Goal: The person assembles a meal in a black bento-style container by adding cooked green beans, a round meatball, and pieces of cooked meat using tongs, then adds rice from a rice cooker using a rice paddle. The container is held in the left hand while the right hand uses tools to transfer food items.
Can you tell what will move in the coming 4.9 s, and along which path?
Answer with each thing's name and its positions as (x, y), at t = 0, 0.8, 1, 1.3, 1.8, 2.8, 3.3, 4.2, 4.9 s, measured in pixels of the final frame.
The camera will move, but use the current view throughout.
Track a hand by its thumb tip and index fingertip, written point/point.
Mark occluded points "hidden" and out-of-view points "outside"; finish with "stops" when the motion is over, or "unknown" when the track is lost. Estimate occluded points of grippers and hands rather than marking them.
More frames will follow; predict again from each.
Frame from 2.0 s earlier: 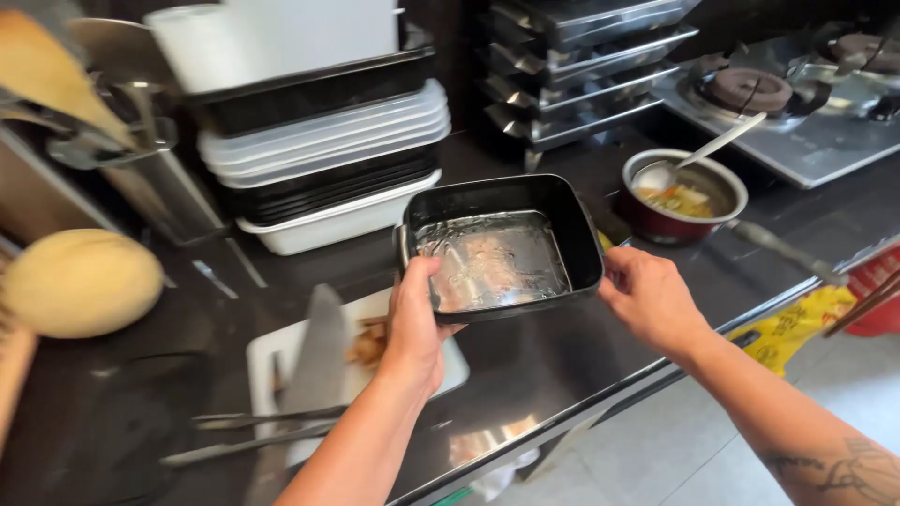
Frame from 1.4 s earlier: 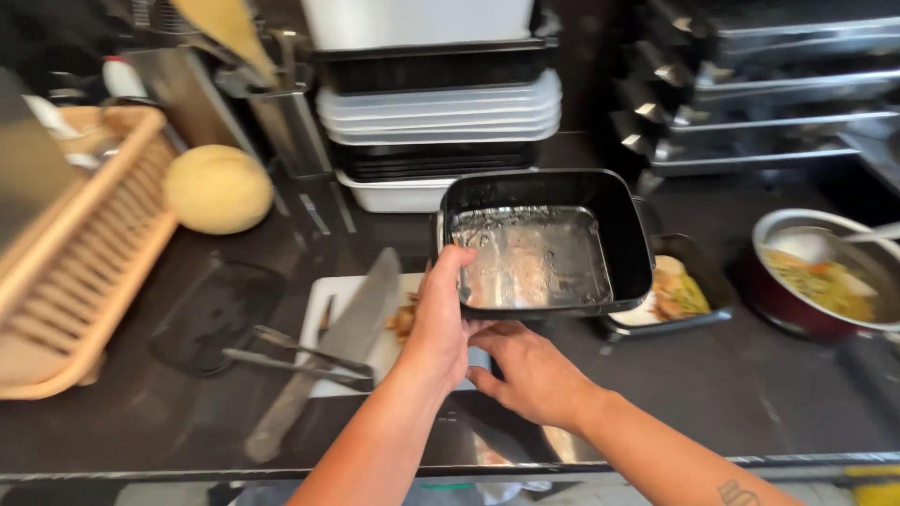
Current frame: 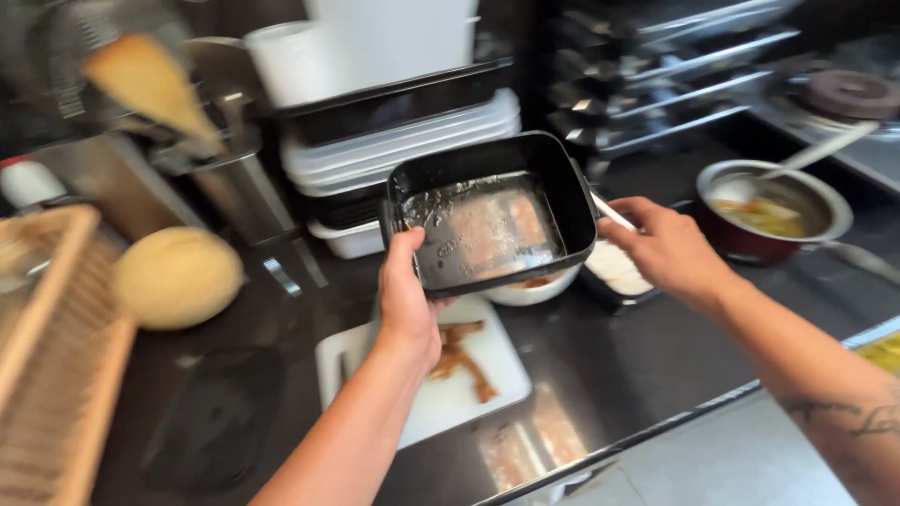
black bento container: (488, 215) (690, 229) (688, 226) (705, 224) (689, 209) (710, 205) (712, 208) (716, 209) (724, 211)
metal tongs: (613, 215) (789, 199) (783, 205) (804, 189) (866, 157) (811, 180) (832, 166) (809, 177) (806, 188)
single green bean: hidden hidden hidden hidden (753, 144) (750, 228) (756, 229) (753, 234) (754, 242)
left hand: (419, 233)/(431, 238) (642, 220)/(625, 231) (639, 219)/(634, 228) (650, 211)/(659, 225) (659, 197)/(594, 225) (677, 193)/(627, 210) (672, 197)/(624, 213) (677, 200)/(648, 215) (688, 200)/(656, 208)
right hand: (602, 222)/(610, 209) (805, 213)/(792, 203) (800, 213)/(786, 209) (827, 203)/(817, 201) (890, 190)/(881, 191) (855, 200)/(817, 207) (875, 165)/(837, 176) (846, 171)/(839, 176) (830, 193)/(798, 185)

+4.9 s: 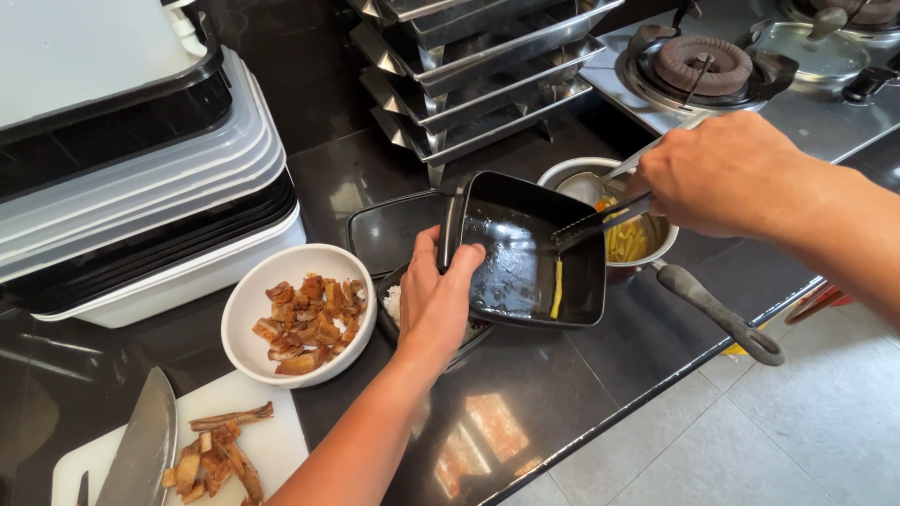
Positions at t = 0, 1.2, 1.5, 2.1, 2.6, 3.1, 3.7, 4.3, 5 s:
black bento container: (526, 250) (498, 288) (531, 225) (459, 261) (469, 239) (484, 249) (449, 275) (483, 265) (486, 254)
metal tongs: (612, 216) (407, 227) (422, 259) (409, 246) (566, 182) (574, 148) (544, 161) (572, 155) (591, 145)
single green bean: (557, 288) (556, 296) (548, 289) (533, 274) (521, 262) (544, 270) (527, 291) (544, 282) (544, 279)
left hand: (474, 247)/(461, 243) (442, 263)/(415, 264) (437, 269)/(424, 255) (436, 248)/(397, 262) (422, 242)/(378, 248) (431, 271)/(366, 232) (512, 253)/(512, 244) (404, 228)/(405, 221) (402, 225)/(392, 241)
right hand: (653, 205)/(628, 192) (461, 240)/(435, 211) (432, 271)/(416, 237) (452, 269)/(423, 233) (604, 199)/(599, 169) (561, 244)/(576, 233) (540, 264)/(554, 252) (562, 255)/(576, 242) (568, 248)/(582, 242)

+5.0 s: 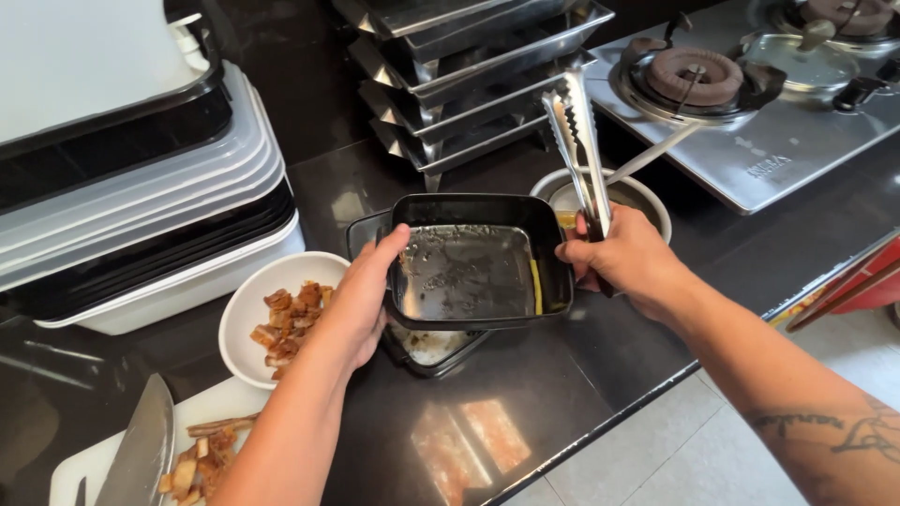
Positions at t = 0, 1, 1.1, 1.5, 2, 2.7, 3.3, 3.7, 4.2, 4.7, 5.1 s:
black bento container: (478, 261) (467, 260) (467, 255) (469, 252) (462, 248) (461, 243) (456, 244) (449, 241) (451, 240) (459, 237) (461, 239)
metal tongs: (581, 155) (586, 230) (586, 229) (585, 217) (586, 252) (632, 195) (577, 227) (618, 247) (617, 246) (665, 199) (697, 117)
single green bean: (536, 287) (513, 283) (513, 278) (513, 275) (508, 268) (506, 264) (502, 265) (492, 261) (494, 259) (503, 257) (504, 257)
small bunch of green beans: hidden hidden hidden hidden hidden (540, 176) (497, 242) (486, 240) (488, 239) (496, 236) (498, 238)
bunch of green beans: hidden hidden hidden hidden hidden hidden hidden hidden (573, 248) (592, 207) (596, 126)
left hand: (395, 233)/(386, 249) (406, 234)/(401, 248) (412, 229)/(403, 251) (419, 223)/(406, 244) (411, 220)/(400, 243) (402, 219)/(408, 240) (397, 221)/(402, 241) (392, 218)/(395, 234) (394, 218)/(394, 234) (402, 214)/(396, 231) (405, 216)/(397, 234)
right hand: (560, 256)/(573, 250) (609, 244)/(595, 213) (608, 230)/(603, 218) (609, 218)/(609, 196) (606, 254)/(614, 262) (665, 202)/(665, 223) (625, 228)/(624, 247) (662, 243)/(668, 262) (659, 244)/(659, 258) (723, 204)/(719, 220) (769, 122)/(748, 132)

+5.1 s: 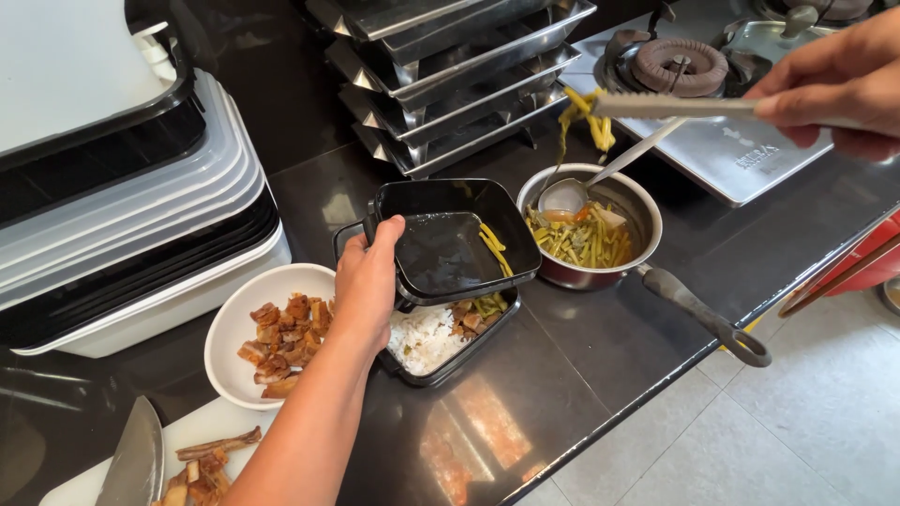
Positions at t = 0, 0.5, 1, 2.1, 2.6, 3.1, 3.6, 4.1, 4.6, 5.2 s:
metal tongs: (689, 107) (581, 212) (588, 196) (598, 220) (617, 258) (644, 188) (643, 179) (626, 241) (650, 209) (564, 194)
bunch of green beans: (586, 119) (505, 228) (495, 252) (501, 243) stops
small bunch of green beans: hidden hidden hidden hidden hidden hidden hidden hidden (596, 206) (503, 200)
left hand: (395, 220)/(389, 237) (397, 214)/(392, 232) (395, 220)/(384, 236) (401, 219)/(395, 234) (404, 218)/(374, 235) (400, 220)/(367, 238) (400, 216)/(377, 231) (398, 220)/(383, 231) (404, 216)/(389, 230) (402, 213)/(381, 226)
right hand: (761, 109)/(741, 120) (632, 206)/(626, 213) (641, 194)/(641, 212) (636, 226)/(626, 197) (653, 252)/(656, 249) (690, 186)/(689, 191) (683, 171)/(719, 206) (656, 237)/(686, 258) (693, 209)/(692, 225) (617, 192)/(608, 201)

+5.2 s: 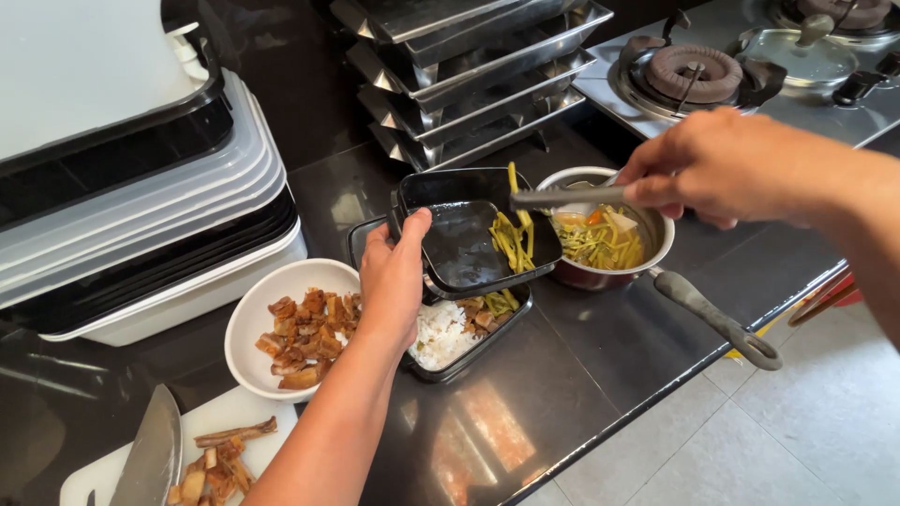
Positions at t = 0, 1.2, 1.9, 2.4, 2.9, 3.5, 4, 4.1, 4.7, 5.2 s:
black bento container: (477, 231) (504, 216) (509, 216) (493, 212) (488, 212) (493, 212) (492, 214) (490, 213) (504, 214) (487, 219)
metal tongs: (579, 197) (667, 191) (676, 192) (666, 208) (640, 242) (697, 173) (697, 154) (700, 118) (592, 213) (652, 210)
bunch of green beans: hidden hidden hidden hidden (599, 246) (624, 173) (619, 157) (614, 126) (533, 219) hidden
left hand: (421, 212)/(398, 225) (452, 188)/(432, 206) (460, 192)/(425, 211) (446, 189)/(421, 208) (438, 190)/(405, 212) (445, 189)/(413, 210) (445, 190)/(414, 210) (442, 190)/(410, 210) (457, 187)/(431, 204) (439, 194)/(400, 212)
right hand: (633, 195)/(624, 204) (716, 196)/(704, 187) (696, 205)/(648, 175) (708, 212)/(701, 198) (677, 240)/(685, 265) (743, 174)/(743, 197) (755, 159)/(744, 167) (770, 133)/(753, 135) (636, 209)/(633, 200) (694, 213)/(715, 209)

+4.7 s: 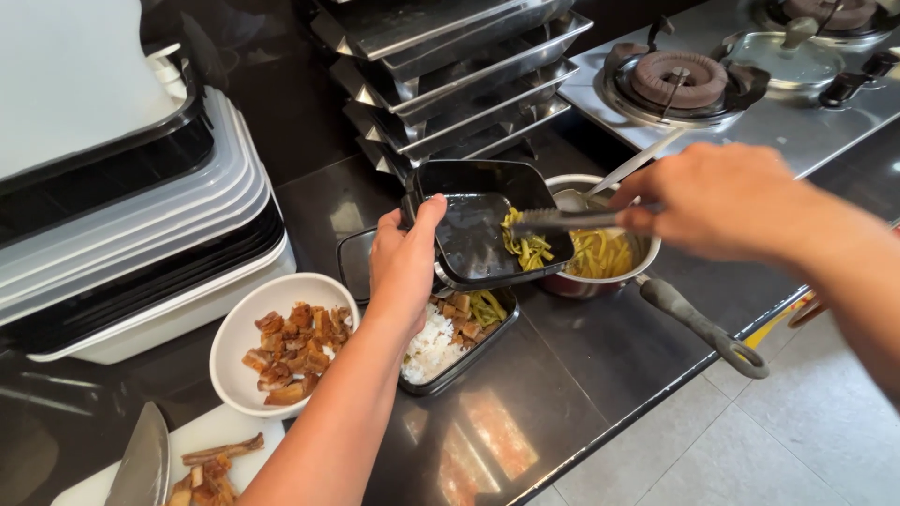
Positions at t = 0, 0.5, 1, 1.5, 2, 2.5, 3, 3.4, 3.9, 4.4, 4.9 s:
black bento container: (488, 224) (472, 229) (465, 234) (482, 236) (483, 237) (479, 239) (476, 238) (472, 235) (459, 238) (464, 242) (467, 236)
metal tongs: (577, 221) (641, 215) (645, 222) (630, 173) (582, 240) (609, 194) (615, 193) (600, 230) (593, 231) (623, 217) (628, 223)
pale piece of meat: hidden (608, 225) (603, 220) (556, 157) (501, 225) (497, 225) (493, 222) (488, 215) (472, 223) stops
small bunch of green beans: hidden hidden hidden hidden hidden (523, 191) (528, 187) (507, 241) hidden hidden hidden
left hand: (437, 198)/(415, 214) (420, 205)/(385, 223) (411, 210)/(379, 229) (423, 210)/(394, 228) (428, 213)/(409, 228) (425, 214)/(411, 230) (420, 214)/(405, 232) (416, 212)/(387, 225) (405, 219)/(371, 236) (412, 222)/(376, 239) (417, 217)/(379, 235)
right hand: (620, 216)/(617, 206) (683, 218)/(705, 212) (690, 213)/(688, 212) (687, 168)/(680, 173) (625, 234)/(625, 228) (674, 188)/(663, 187) (690, 197)/(669, 190) (638, 235)/(638, 218) (632, 242)/(634, 226) (649, 219)/(652, 209) (648, 234)/(655, 213)

